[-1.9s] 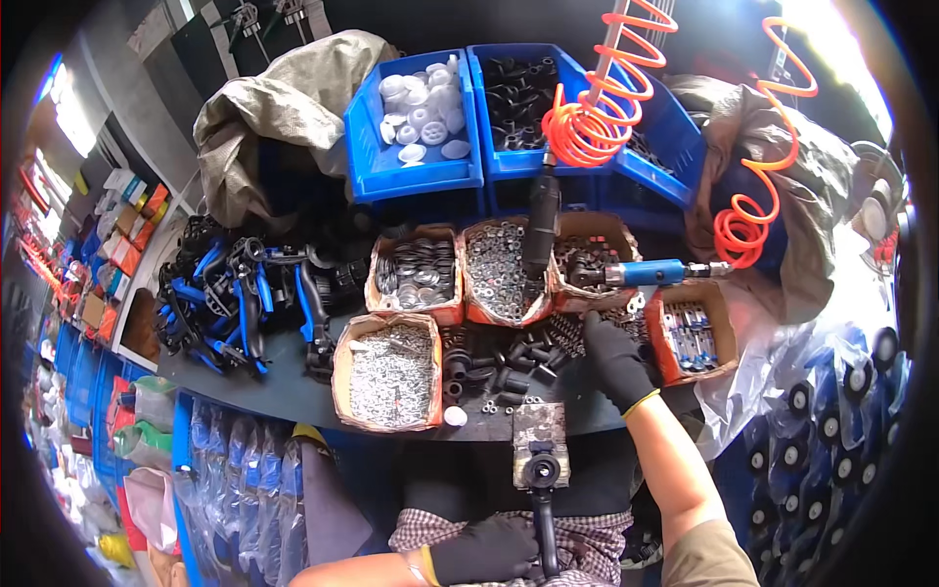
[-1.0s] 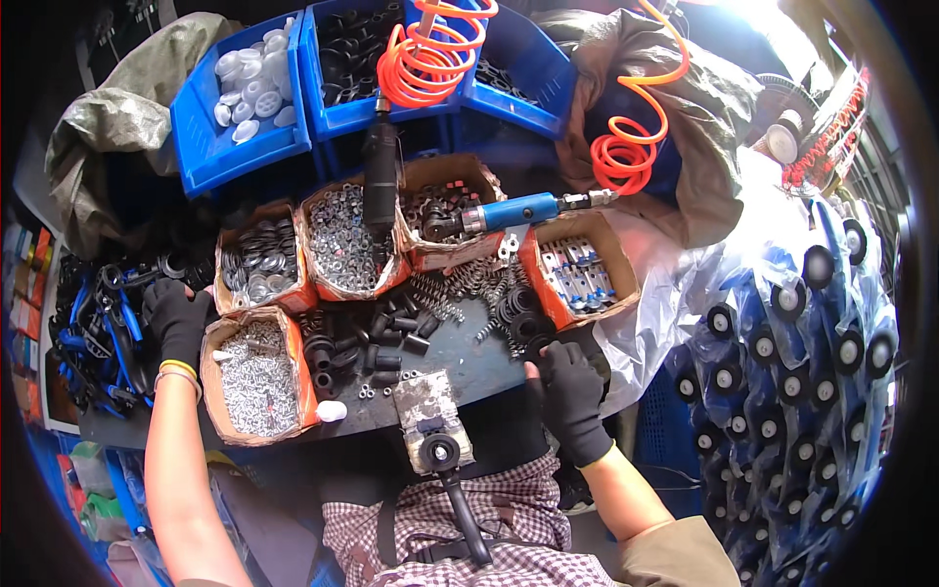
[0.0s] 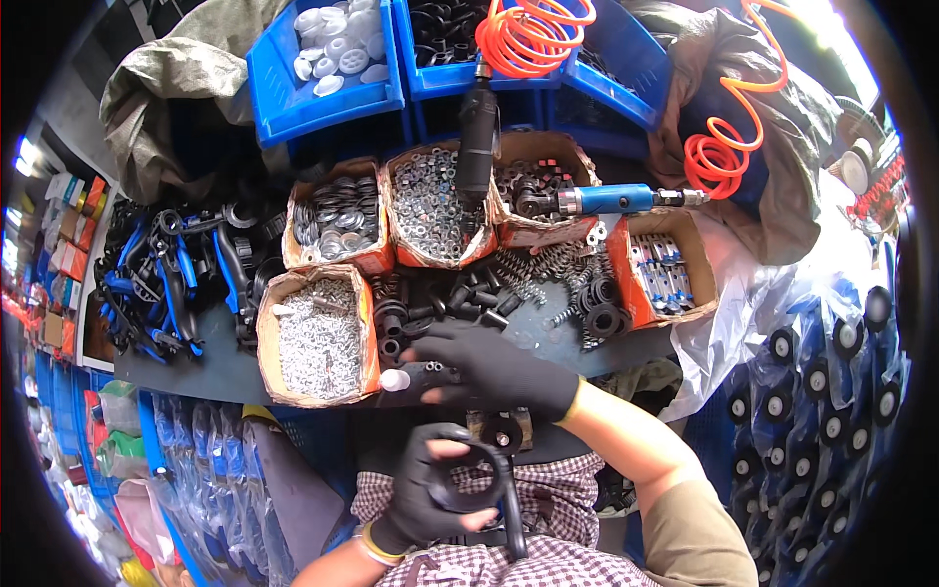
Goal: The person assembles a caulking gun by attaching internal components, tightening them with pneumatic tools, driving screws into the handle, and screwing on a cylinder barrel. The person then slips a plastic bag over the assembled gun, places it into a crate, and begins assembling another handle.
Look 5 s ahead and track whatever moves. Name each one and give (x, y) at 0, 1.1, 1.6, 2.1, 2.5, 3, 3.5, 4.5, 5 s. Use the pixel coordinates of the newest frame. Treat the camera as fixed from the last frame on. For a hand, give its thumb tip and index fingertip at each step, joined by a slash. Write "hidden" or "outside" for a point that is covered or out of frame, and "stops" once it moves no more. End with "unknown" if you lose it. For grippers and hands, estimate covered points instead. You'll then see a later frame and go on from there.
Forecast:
black ribbed barrel cap: (469, 477) (507, 441) stops
small white glue bottle: (393, 380) (541, 375) (531, 376) (562, 401) (562, 420) (562, 428) (558, 434) (554, 436) (560, 430)
black threaded flanged bushing: hidden hidden (451, 332) (476, 404) (479, 410) (480, 408) (484, 413) (476, 416) (477, 418)
left hand: (492, 512)/(462, 450) (393, 318)/(390, 297) (446, 351)/(437, 339) (501, 433)/(455, 386) (501, 437)/(453, 396) (494, 425)/(463, 396) (456, 413)/(492, 404) (436, 401)/(499, 431) (440, 402)/(503, 433)
right hand: (431, 406)/(417, 357) (531, 401)/(530, 369) (516, 393)/(512, 358) (548, 409)/(558, 381) (546, 429)/(560, 400) (536, 437)/(560, 409) (536, 437)/(559, 417) (535, 443)/(555, 424) (536, 438)/(559, 417)

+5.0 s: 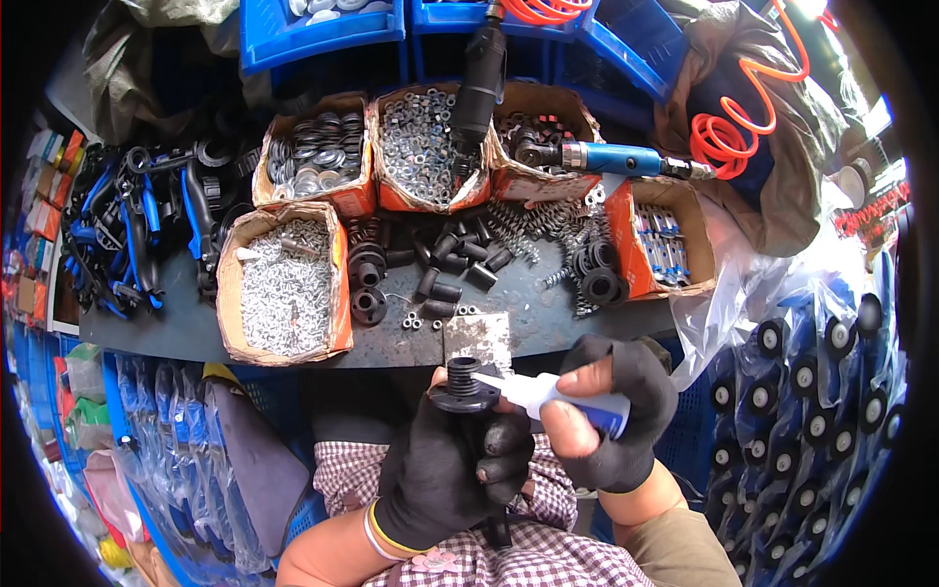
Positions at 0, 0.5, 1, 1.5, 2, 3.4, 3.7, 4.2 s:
black and blue caulking gun handle with rod: (497, 525) (497, 525) (499, 474) (485, 476) (472, 485) (467, 472) (466, 474) (454, 473)
small white glue bottle: (575, 404) (515, 291) (470, 278) stops
black threaded flanged bushing: (464, 386) (431, 409) (461, 412) (487, 413) (499, 417) stops
blue pneumatic ratchet wrench: (619, 158) (619, 158) (619, 158) (643, 150) (601, 454) (593, 436) (591, 430) (581, 438)
left hand: (420, 365)/(497, 406) (410, 411)/(416, 390) (498, 444)/(501, 401) (489, 429)/(489, 392) (514, 442)/(486, 392) (532, 434)/(478, 366) (535, 433)/(480, 367) (537, 429)/(488, 380)
right hand: (540, 413)/(569, 388) (510, 311)/(517, 265) (549, 242)/(539, 196) (640, 158)/(629, 132) (572, 491)/(588, 446) (582, 450)/(577, 415) (586, 446)/(578, 413) (569, 468)/(567, 433)

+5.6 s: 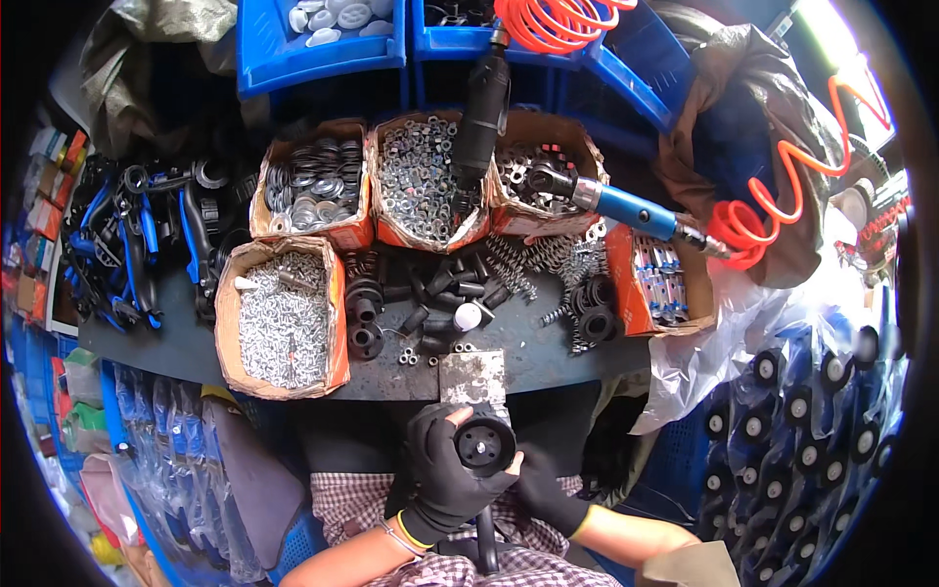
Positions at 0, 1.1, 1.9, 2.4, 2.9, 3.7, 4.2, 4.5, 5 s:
white plastic piston disc: hidden hidden (290, 23) hidden hidden hidden hidden (307, 252) (451, 475)
large round metal washer: hidden hidden hidden hidden hidden (339, 193) (299, 156) (358, 234) (508, 478)
left hand: (512, 454)/(465, 411) (476, 467)/(486, 436) (331, 48)/(327, 38) (327, 199)/(328, 184) (318, 184)/(305, 182) (339, 199)/(331, 179) (296, 168)/(287, 172) (335, 223)/(339, 223) (502, 477)/(473, 469)
right hand: (502, 457)/(497, 460) (487, 380)/(480, 348) (451, 335)/(446, 317) (519, 522)/(508, 507) (492, 487)/(505, 430) (526, 521)/(534, 440) (494, 499)/(512, 424) (520, 510)/(501, 483) (491, 325)/(474, 289)

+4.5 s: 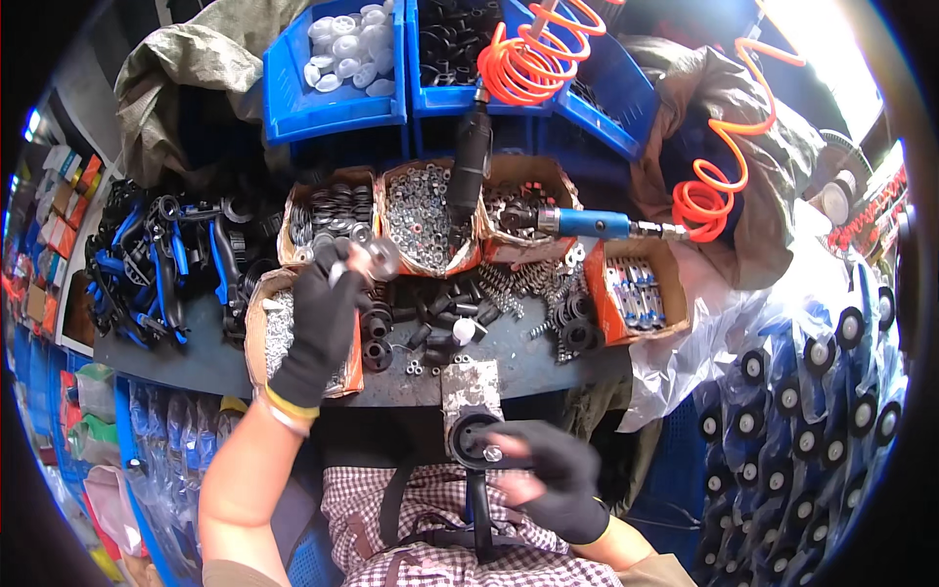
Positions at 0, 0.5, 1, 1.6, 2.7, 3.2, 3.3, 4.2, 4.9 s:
black and blue caulking gun handle with rod: (475, 487) (475, 487) (475, 487) (475, 487) (479, 479) (501, 468) (498, 470) (174, 575) (278, 446)
black ribbed barrel cap: (475, 440) hidden hidden hidden (472, 453) (515, 464) (509, 460) (127, 546) (236, 388)
white plastic piston disc: (336, 273) (455, 450) (517, 459) (488, 455) hidden hidden hidden hidden hidden
large round metal washer: (379, 260) (503, 453) hidden hidden hidden hidden hidden hidden hidden
left hand: (360, 250)/(363, 251) (497, 452)/(473, 446) (544, 520)/(537, 469) (518, 487)/(481, 406) (445, 454)/(446, 452) (456, 429)/(455, 424) (456, 436)/(454, 429) (223, 513)/(208, 498) (351, 432)/(284, 397)
right hand: (515, 482)/(499, 463) (487, 331)/(472, 302) (450, 241)/(449, 239) (524, 483)/(505, 453) (491, 498)/(480, 484) (471, 445)/(484, 427) (471, 445)/(490, 420) (463, 529)/(473, 512) (441, 497)/(453, 525)

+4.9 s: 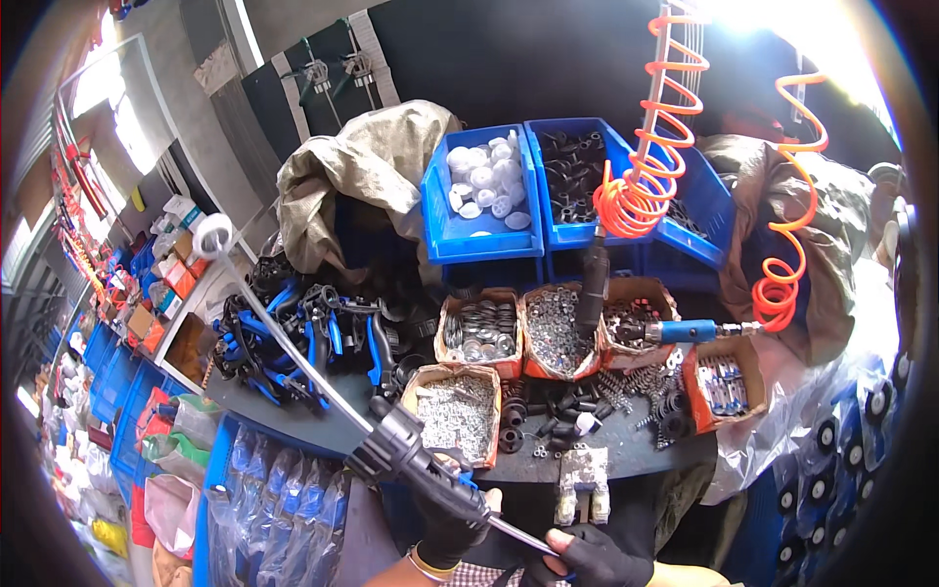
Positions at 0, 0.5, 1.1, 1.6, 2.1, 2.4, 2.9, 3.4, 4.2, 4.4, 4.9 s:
black and blue caulking gun handle with rod: (437, 487) (677, 430) (670, 401) (685, 446) (518, 433) (537, 454) (565, 499) (575, 512) (597, 484) stops
black ribbed barrel cap: (386, 448) (717, 376) (705, 359) (713, 410) (501, 388) (522, 407) (518, 484) (545, 493) (560, 460) stops
white plastic piston disc: (214, 236) (613, 34) (612, 89) (611, 96) (389, 96) (398, 136) (405, 260) (472, 297) (510, 306) stops
large round metal washer: (216, 241) (618, 39) (615, 94) (615, 102) (391, 101) (400, 140) (440, 225) (475, 300) (511, 310) stops
left hand: (492, 488)/(447, 454) (429, 292)/(424, 288) (399, 240)/(383, 224) (371, 259)/(357, 250) (483, 425)/(492, 413) (526, 482)/(538, 449) (548, 519)/(551, 499) (562, 531)/(561, 518) (541, 506)/(536, 490) (575, 504)/(545, 474) (585, 487)/(578, 464)
right hand: (557, 537)/(560, 564) (570, 439)/(546, 397) (586, 364)/(579, 354) (651, 365)/(641, 360) (525, 421)/(550, 359) (542, 444)/(562, 396) (796, 335)/(791, 333) (810, 316)/(815, 317) (579, 543)/(576, 533) (573, 547)/(568, 539) (604, 337)/(621, 322)

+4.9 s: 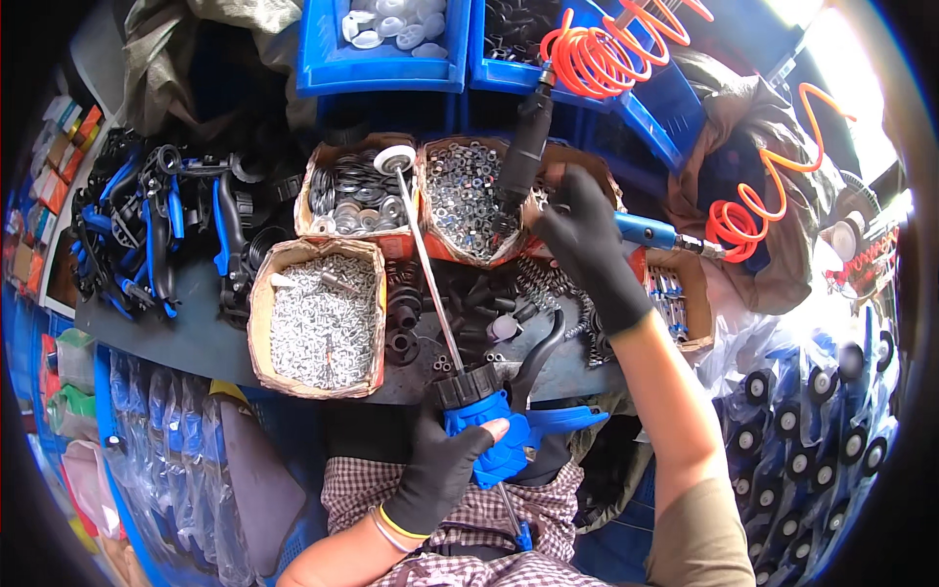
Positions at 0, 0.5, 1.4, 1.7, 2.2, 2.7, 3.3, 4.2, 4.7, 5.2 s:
black and blue caulking gun handle with rod: (519, 414) (518, 416) (518, 416) (518, 416) (518, 416) (518, 416) (518, 416) (490, 416) stops
black ribbed barrel cap: (468, 386) (464, 385) (464, 385) (464, 385) (464, 385) (464, 385) (464, 385) (460, 386) (448, 389) (448, 389)
black pneumatic screwdriver: (524, 147) (557, 132) (655, 514) (606, 549) (591, 572) (589, 572) (598, 573) (589, 487) (610, 482) (643, 467)
blue plastic handle cover: (490, 437) (477, 436) (477, 436) (477, 436) (477, 436) (477, 436) (477, 436) (467, 433) (465, 442) (465, 442)
small silver screw: hidden hidden hidden hidden (425, 465) (430, 465) (441, 460) (427, 443) hidden hidden
left hand: (501, 426)/(487, 389) (436, 441)/(383, 393) (336, 343)/(340, 315) (382, 426)/(419, 403) (387, 442)/(429, 417) (383, 447)/(428, 419) (395, 445)/(444, 417) (492, 456)/(486, 437) (344, 355)/(321, 341) (332, 332)/(323, 323)
right hand: (526, 215)/(548, 199) (522, 133)/(546, 121) (580, 554)/(731, 429) outside/(710, 513) outside/(707, 542) outside/(716, 543) outside/(687, 552) (494, 513)/(585, 417) (532, 513)/(658, 381) (574, 504)/(686, 376)

